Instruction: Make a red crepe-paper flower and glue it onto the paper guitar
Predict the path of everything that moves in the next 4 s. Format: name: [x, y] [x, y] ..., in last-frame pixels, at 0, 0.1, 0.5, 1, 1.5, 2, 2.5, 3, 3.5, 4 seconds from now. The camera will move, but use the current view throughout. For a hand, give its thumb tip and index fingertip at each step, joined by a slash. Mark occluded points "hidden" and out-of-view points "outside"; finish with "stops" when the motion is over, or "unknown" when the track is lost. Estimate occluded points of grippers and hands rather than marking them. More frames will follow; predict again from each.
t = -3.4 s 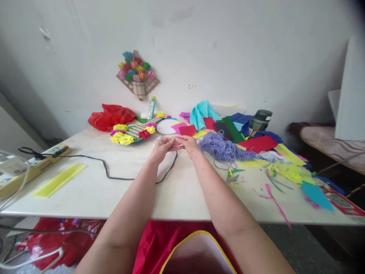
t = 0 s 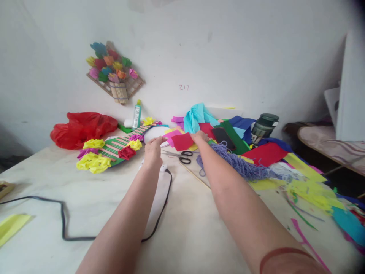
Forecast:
light blue crepe paper sheet: [198, 117] [201, 116] [207, 113] [220, 113] [205, 118] [197, 123] [186, 127] [186, 126] [173, 127] [178, 128]
left hand: [162, 137]/[164, 138] [162, 137]/[163, 139] [165, 137]/[166, 140] [164, 137]/[165, 139] [173, 140]/[172, 142] [175, 136]/[175, 140] [171, 144]/[171, 141] [163, 138]/[160, 127] [137, 131]/[147, 127] [153, 136]/[152, 139]

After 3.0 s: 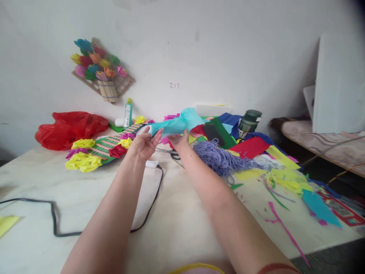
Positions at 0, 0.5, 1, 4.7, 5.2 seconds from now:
light blue crepe paper sheet: [176, 123] [163, 125] [168, 126] [148, 139] [149, 133]
left hand: [152, 135]/[150, 125] [126, 129]/[137, 125] [143, 134]/[142, 137] [143, 137]/[139, 132] [142, 138]/[136, 128]
right hand: [186, 129]/[174, 129] [179, 120]/[178, 118] [186, 116]/[186, 116] [162, 140]/[156, 138] [177, 129]/[178, 121]

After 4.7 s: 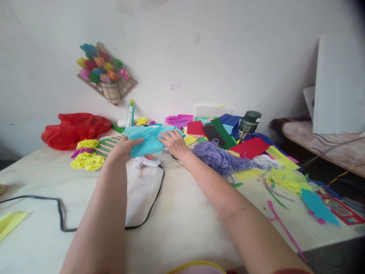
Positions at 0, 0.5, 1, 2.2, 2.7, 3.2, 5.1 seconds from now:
light blue crepe paper sheet: [149, 139] [151, 134] [169, 136] [172, 132] [170, 136] [169, 137] [188, 155]
left hand: [145, 138]/[142, 132] [144, 139]/[139, 129] [163, 141]/[159, 135] [156, 133]/[155, 131] [151, 134]/[148, 130] [131, 134]/[130, 128] [180, 152]/[176, 151]
right hand: [163, 140]/[157, 139] [178, 129]/[179, 122] unknown

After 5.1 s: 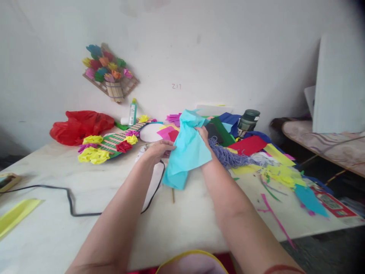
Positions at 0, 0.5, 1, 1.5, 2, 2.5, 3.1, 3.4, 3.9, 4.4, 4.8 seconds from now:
light blue crepe paper sheet: [187, 150] [177, 152] [186, 159] [182, 154] [179, 151] [185, 149] [191, 154] [192, 153] [193, 152] stops
left hand: [179, 147]/[176, 146] [170, 149]/[165, 149] [158, 183]/[162, 158] [151, 166]/[149, 156] [139, 160]/[141, 155] [144, 159]/[142, 156] [148, 163]/[150, 156] [153, 167]/[155, 162] [140, 163]/[135, 156] [145, 159]/[139, 156] [140, 162]/[135, 158]

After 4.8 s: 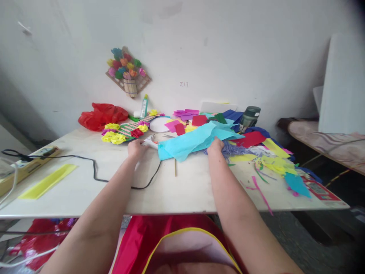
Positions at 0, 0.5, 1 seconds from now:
white hot glue gun with black cord: [149, 142] [135, 147] [147, 152]
left hand: [149, 146]/[145, 143] [133, 149]/[130, 147] [150, 150]/[151, 148]

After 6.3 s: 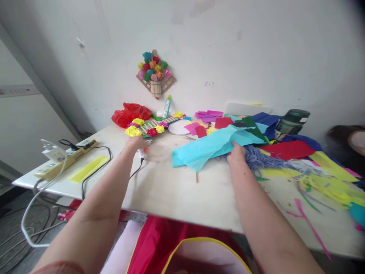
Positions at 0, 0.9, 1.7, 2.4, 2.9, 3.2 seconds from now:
right hand: [231, 141]/[233, 138] [232, 138]/[234, 134] [232, 133]/[231, 130] [226, 140]/[227, 136] unknown

